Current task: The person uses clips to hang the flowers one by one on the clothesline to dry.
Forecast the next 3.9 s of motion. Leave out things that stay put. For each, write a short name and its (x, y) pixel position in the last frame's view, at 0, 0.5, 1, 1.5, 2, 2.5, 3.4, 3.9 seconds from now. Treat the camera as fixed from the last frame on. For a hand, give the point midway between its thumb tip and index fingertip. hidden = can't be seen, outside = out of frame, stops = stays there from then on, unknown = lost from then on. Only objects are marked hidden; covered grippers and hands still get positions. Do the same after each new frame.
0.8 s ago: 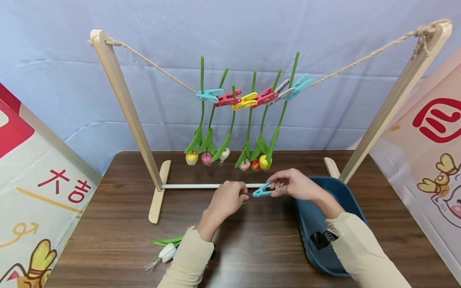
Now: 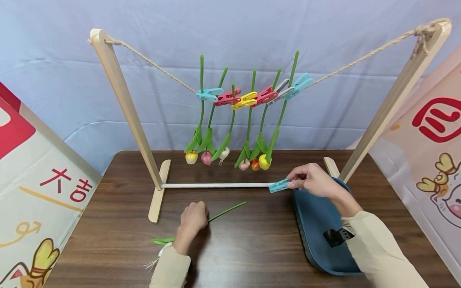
light blue clothespin: (279, 186) (286, 185) (295, 182) (303, 180) (307, 176) (308, 174) (319, 130) (337, 77)
white artificial tulip with green stem: (198, 227) (199, 227) (211, 214) (237, 193) (262, 168) (276, 147) (285, 135) (289, 134)
left hand: (209, 219) (207, 221) (215, 211) (241, 190) (263, 168) (278, 145) (288, 135) (290, 134)
right hand: (293, 184) (300, 183) (309, 179) (317, 178) (321, 174) (322, 173) (336, 128) (360, 73)

